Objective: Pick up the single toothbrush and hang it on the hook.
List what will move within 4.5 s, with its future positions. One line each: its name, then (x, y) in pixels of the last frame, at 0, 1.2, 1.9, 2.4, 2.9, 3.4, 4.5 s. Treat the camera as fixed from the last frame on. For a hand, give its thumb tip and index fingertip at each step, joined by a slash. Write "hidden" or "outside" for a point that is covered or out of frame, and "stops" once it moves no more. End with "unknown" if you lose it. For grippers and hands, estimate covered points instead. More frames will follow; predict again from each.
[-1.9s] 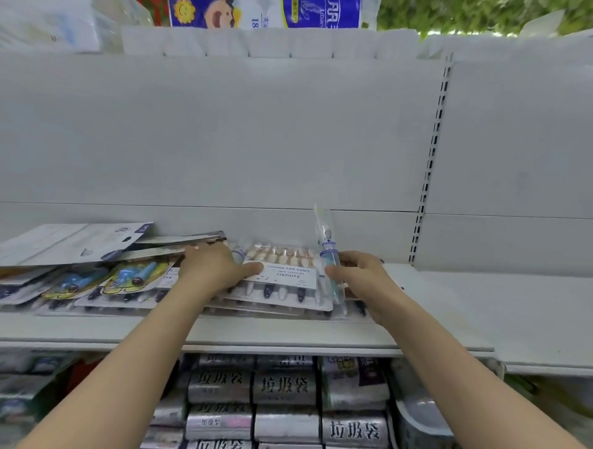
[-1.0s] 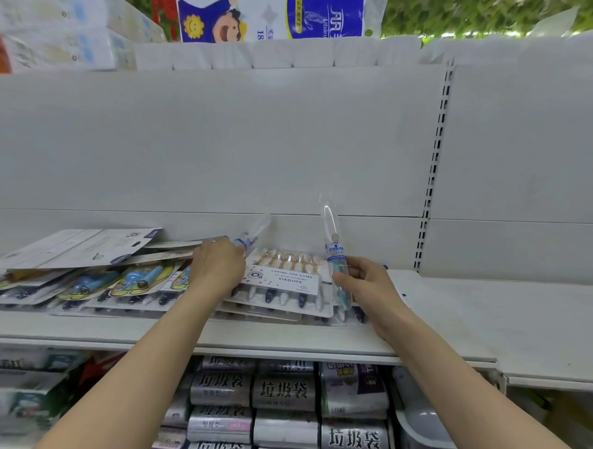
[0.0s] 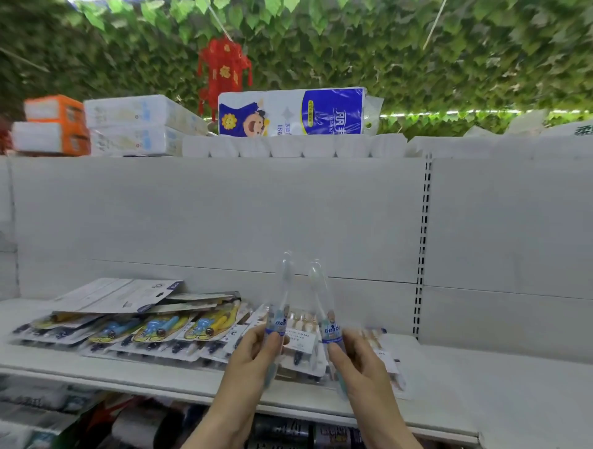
single toothbrush in clear case: (330, 329) outside outside outside outside outside outside
single toothbrush in clear case: (277, 321) outside outside outside outside outside outside
left hand: (278, 332)/(283, 330) outside outside outside outside outside outside
right hand: (327, 344)/(325, 330) outside outside outside outside outside outside

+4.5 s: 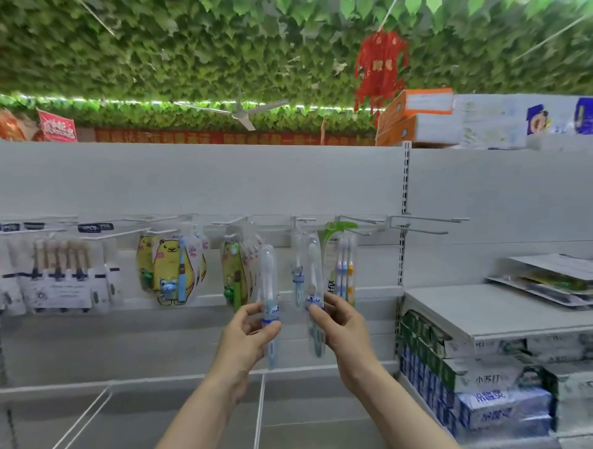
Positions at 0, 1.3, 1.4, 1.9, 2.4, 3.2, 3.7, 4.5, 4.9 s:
single toothbrush in clear case: (315, 296) (312, 290) (311, 291) (306, 288) (302, 276) hidden hidden hidden hidden
single toothbrush in clear case: (270, 308) (270, 299) (270, 299) (275, 297) (273, 290) (300, 306) (305, 297) (304, 289) (298, 279)
left hand: (282, 323)/(270, 307) (282, 315)/(270, 297) (281, 316)/(270, 298) (285, 314)/(276, 297) (282, 306)/(274, 291) (309, 324)/(302, 304) (311, 313)/(306, 295) (311, 307)/(305, 295) (303, 297)/(299, 286)
right hand: (309, 307)/(311, 294) (306, 300)/(310, 287) (305, 300)/(310, 288) (300, 296)/(306, 285) (294, 285)/(303, 278) (299, 281)/(302, 274) (302, 271)/(307, 265) (300, 263)/(305, 260) (294, 261)/(300, 257)

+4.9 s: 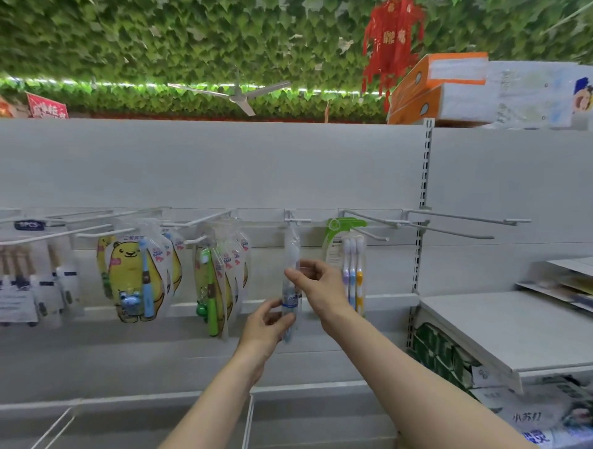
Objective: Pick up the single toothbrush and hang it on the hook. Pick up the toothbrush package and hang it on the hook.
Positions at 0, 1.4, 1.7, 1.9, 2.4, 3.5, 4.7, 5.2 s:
single toothbrush in clear case: (291, 292) (306, 298) (306, 298) hidden hidden hidden hidden hidden
left hand: (296, 315)/(291, 300) outside outside outside outside outside outside outside
right hand: (286, 270)/(294, 263) outside outside outside outside outside outside outside

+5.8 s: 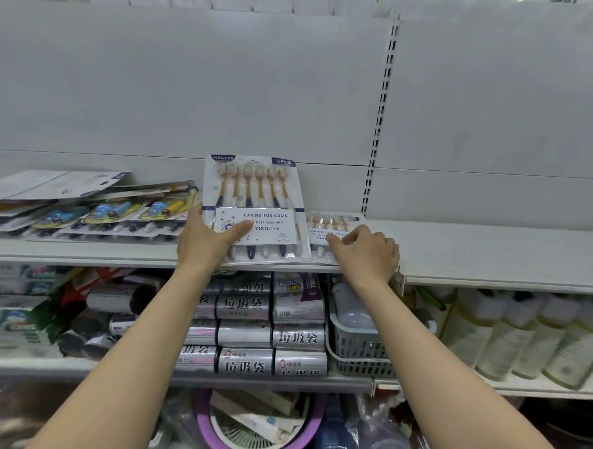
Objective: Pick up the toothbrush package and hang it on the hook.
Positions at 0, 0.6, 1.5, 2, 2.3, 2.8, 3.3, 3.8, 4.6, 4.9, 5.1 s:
six-piece toothbrush pack: (256, 210) (248, 213) (294, 207) (310, 214) (259, 170) outside outside outside hidden outside outside
six-piece toothbrush pack: (332, 235) (327, 237) (372, 248) (387, 242) (391, 185) (113, 169) outside outside outside outside outside
left hand: (253, 222)/(213, 203) (234, 235)/(213, 213) (276, 230)/(257, 200) (286, 242)/(276, 229) (235, 231)/(226, 218) outside unknown
right hand: (332, 234)/(347, 242) (340, 241)/(335, 214) (361, 254)/(404, 246) (396, 261)/(417, 248) (399, 226)/(418, 202) (151, 206)/(179, 174) outside outside outside outside outside

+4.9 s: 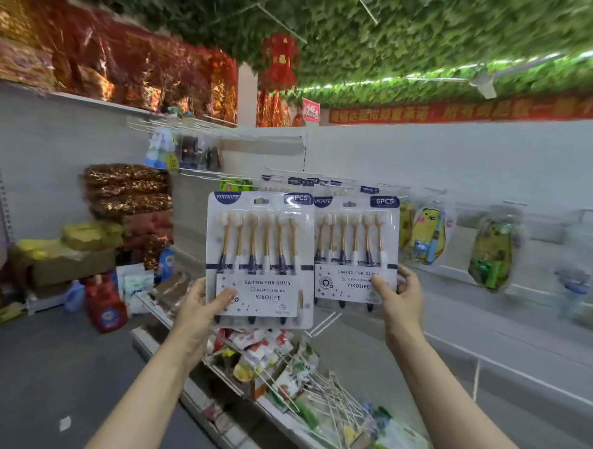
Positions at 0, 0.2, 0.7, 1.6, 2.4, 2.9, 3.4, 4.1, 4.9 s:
six-piece toothbrush pack: (259, 259) (247, 233) (256, 204) (275, 202) (276, 204) (293, 215) (306, 214) (314, 214) (320, 215)
six-piece toothbrush pack: (353, 254) (325, 235) (324, 221) (335, 217) (340, 216) hidden hidden hidden hidden
left hand: (234, 291)/(228, 277) (224, 257)/(221, 248) (238, 222)/(238, 215) (260, 220)/(260, 212) (259, 221)/(261, 213) (279, 233)/(281, 226) (292, 230)/(293, 224) (298, 230)/(300, 225) (307, 233)/(307, 228)
right hand: (375, 276)/(391, 266) (341, 254)/(354, 247) (328, 236)/(343, 232) (338, 231)/(350, 227) (347, 217)/(363, 221) (318, 191)/(321, 194) (334, 190)/(338, 194) (343, 192)/(348, 195) (345, 192)/(351, 195)

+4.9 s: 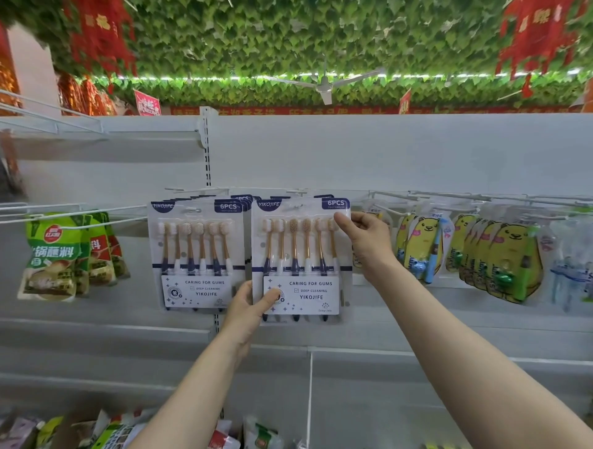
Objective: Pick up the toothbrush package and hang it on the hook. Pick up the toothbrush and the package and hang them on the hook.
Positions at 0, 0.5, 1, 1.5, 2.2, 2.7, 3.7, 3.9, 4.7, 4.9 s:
six-piece toothbrush pack: (301, 258) (302, 252) (303, 247) (302, 248) (299, 246) (299, 246) hidden hidden hidden hidden
left hand: (279, 291)/(274, 282) (277, 283)/(267, 285) (278, 276)/(261, 275) (276, 276)/(257, 278) (329, 330)/(311, 297) outside/(584, 309) outside outside outside outside
right hand: (336, 214)/(338, 216) (333, 217)/(342, 210) (333, 214)/(341, 210) (333, 218)/(343, 213) (396, 297)/(404, 269) outside unknown

